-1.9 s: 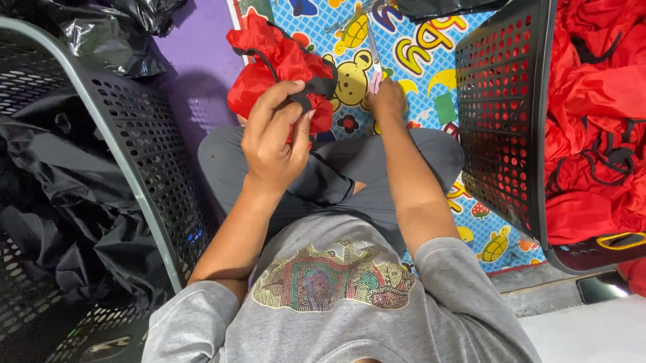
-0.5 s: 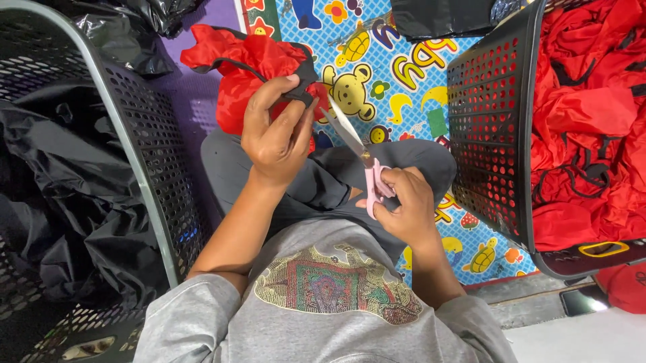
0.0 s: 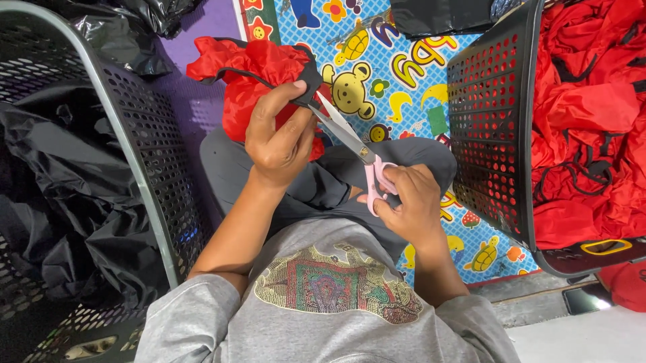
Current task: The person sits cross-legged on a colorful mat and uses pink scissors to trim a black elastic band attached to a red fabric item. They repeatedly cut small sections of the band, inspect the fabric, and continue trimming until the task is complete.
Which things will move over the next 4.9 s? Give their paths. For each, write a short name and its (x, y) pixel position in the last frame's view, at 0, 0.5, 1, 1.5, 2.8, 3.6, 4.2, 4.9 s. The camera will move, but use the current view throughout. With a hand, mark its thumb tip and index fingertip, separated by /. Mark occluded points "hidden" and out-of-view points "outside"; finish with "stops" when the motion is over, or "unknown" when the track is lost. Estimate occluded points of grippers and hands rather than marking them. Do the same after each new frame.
red fabric item with black elastic band: (260, 79) (260, 79) (258, 80) (259, 81) (261, 80) (262, 81) (262, 81) (301, 89)
pink-handled scissors: (365, 154) (368, 151) (368, 152) (369, 152) (385, 148) (368, 150) (369, 151) (405, 80)
left hand: (311, 102)/(318, 104) (311, 102)/(319, 109) (310, 100)/(318, 107) (305, 100)/(316, 111) (308, 100)/(316, 108) (310, 103)/(318, 111) (310, 104)/(318, 111) (308, 120)/(306, 120)
right hand: (372, 190)/(381, 177) (376, 194)/(384, 174) (377, 198)/(386, 176) (377, 195)/(388, 175) (387, 187)/(395, 174) (378, 192)/(387, 173) (378, 191)/(388, 174) (409, 114)/(417, 106)

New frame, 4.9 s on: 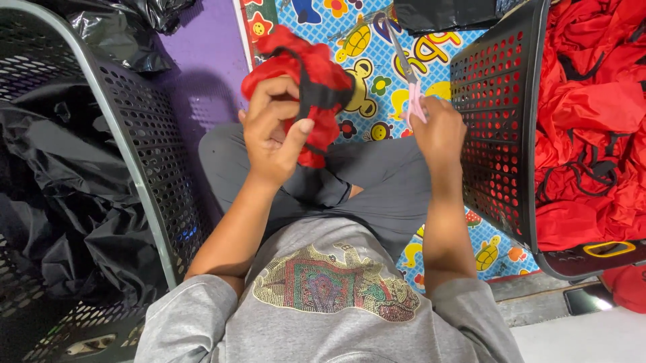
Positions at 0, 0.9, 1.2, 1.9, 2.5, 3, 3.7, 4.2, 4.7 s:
red fabric item with black elastic band: (305, 86) (315, 100) (329, 115) (331, 135) (323, 125) (323, 122) (325, 114) (312, 98) (304, 96)
pink-handled scissors: (411, 79) (388, 74) (388, 74) (388, 74) (388, 74) (388, 74) (388, 74) (388, 88) (389, 91)
left hand: (312, 118)/(310, 118) (294, 116)/(287, 122) (312, 127)/(304, 123) (317, 125)/(316, 118) (318, 121)/(320, 106) (328, 135)/(322, 108) (311, 118)/(304, 91) (294, 100)/(280, 83) (285, 94)/(269, 81)
right hand: (412, 112)/(420, 105) (418, 77)/(420, 74) (347, 129)/(343, 105) (358, 107)/(346, 115) (335, 116)/(339, 115) (354, 107)/(347, 107) (424, 55)/(413, 59) (381, 121)/(391, 115) (380, 118)/(391, 117)

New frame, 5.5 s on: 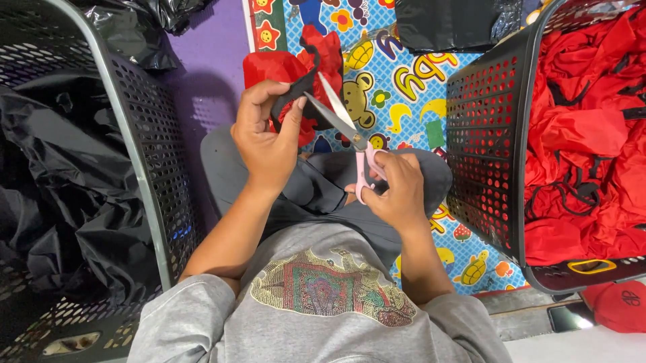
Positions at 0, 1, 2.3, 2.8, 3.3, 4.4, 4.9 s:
red fabric item with black elastic band: (301, 79) (306, 78) (308, 77) (328, 101) stops
pink-handled scissors: (358, 141) (362, 137) (376, 140) (374, 140) (379, 139) stops
left hand: (306, 99)/(289, 89) (310, 103)/(298, 96) (310, 104)/(299, 97) (310, 109)/(293, 89) (314, 113)/(296, 84) (311, 123)/(293, 80) (311, 125)/(291, 75)
right hand: (358, 180)/(371, 160) (363, 172)/(375, 158) (365, 182)/(388, 163) (382, 179)/(395, 160) (391, 172)/(403, 155) (387, 179)/(402, 157) (386, 179)/(407, 165)

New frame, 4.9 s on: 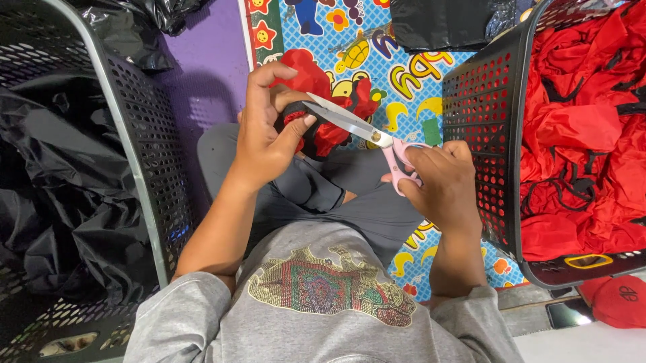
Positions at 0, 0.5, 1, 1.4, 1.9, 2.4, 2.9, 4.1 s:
red fabric item with black elastic band: (323, 99) (320, 99) (318, 77) (311, 80) (308, 78) (307, 71) (279, 69) (285, 75)
pink-handled scissors: (378, 137) (404, 128) (388, 143) (385, 147) (364, 149) (368, 145) (363, 146) (357, 151)
left hand: (309, 122)/(289, 72) (314, 118)/(311, 93) (315, 102)/(302, 90) (303, 94)/(293, 84) (312, 94)/(295, 85) (320, 97)/(303, 72) (330, 109)/(297, 74) (326, 119)/(295, 85)
right hand: (385, 176)/(405, 162) (398, 166)/(413, 153) (384, 179)/(398, 166) (371, 182)/(394, 168) (370, 186)/(374, 171) (371, 186)/(377, 170) (363, 184)/(374, 171) (356, 183)/(368, 174)

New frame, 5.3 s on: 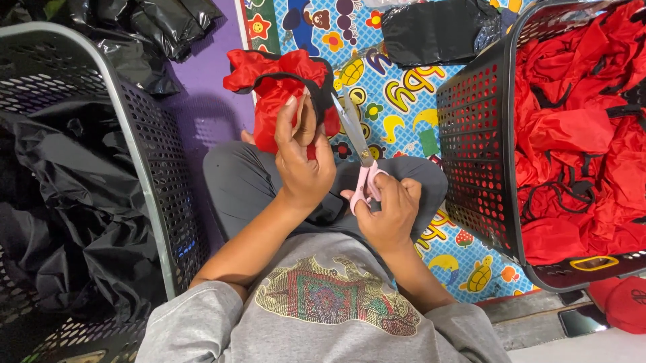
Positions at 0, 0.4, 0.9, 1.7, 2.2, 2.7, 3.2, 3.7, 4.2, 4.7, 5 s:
red fabric item with black elastic band: (282, 89) (282, 91) (278, 91) (319, 107) (326, 101) (359, 126) (347, 88) (350, 105) (338, 70) (353, 96) (339, 78)
pink-handled scissors: (365, 156) (353, 158) (354, 155) (381, 152) (380, 151) (412, 97) (409, 96) (407, 101) (395, 100) (404, 155) (390, 163)
left hand: (319, 125)/(291, 98) (322, 128)/(294, 99) (319, 126)/(293, 98) (303, 110)/(280, 71) (313, 101)/(308, 85) (350, 122)/(359, 105) (332, 97)/(341, 103) (341, 104)/(338, 89) (356, 119)/(340, 76) (344, 119)/(331, 77) (343, 114)/(331, 78)
right hand: (355, 185)/(369, 179) (356, 190)/(364, 177) (358, 182)/(363, 176) (360, 192)/(380, 177) (354, 190)/(378, 179) (368, 142)/(395, 121) (359, 137)/(385, 127) (361, 132)/(383, 127) (354, 144)/(371, 130) (376, 193)/(412, 171) (392, 193)/(404, 181)

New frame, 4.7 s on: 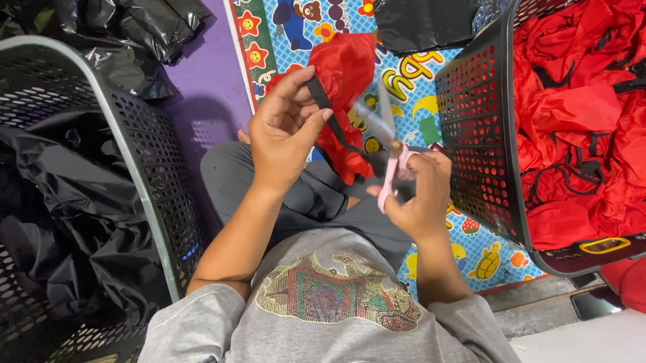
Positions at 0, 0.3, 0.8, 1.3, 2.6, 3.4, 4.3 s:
red fabric item with black elastic band: (335, 91) (319, 73) (317, 76) (325, 86) (324, 101) (328, 109) (331, 106)
pink-handled scissors: (395, 147) (381, 157) (374, 153) (375, 150) (381, 149) (402, 151) (382, 151)
left hand: (328, 116)/(310, 73) (327, 110)/(310, 74) (322, 112)/(310, 80) (323, 118)/(314, 82) (316, 112)/(302, 78) (318, 114)/(295, 75) (320, 114)/(297, 72)
right hand: (369, 188)/(404, 163) (384, 187)/(395, 174) (385, 182)/(388, 168) (388, 179)/(389, 167) (393, 187)/(402, 168) (400, 181)/(412, 168) (392, 187)/(403, 170)

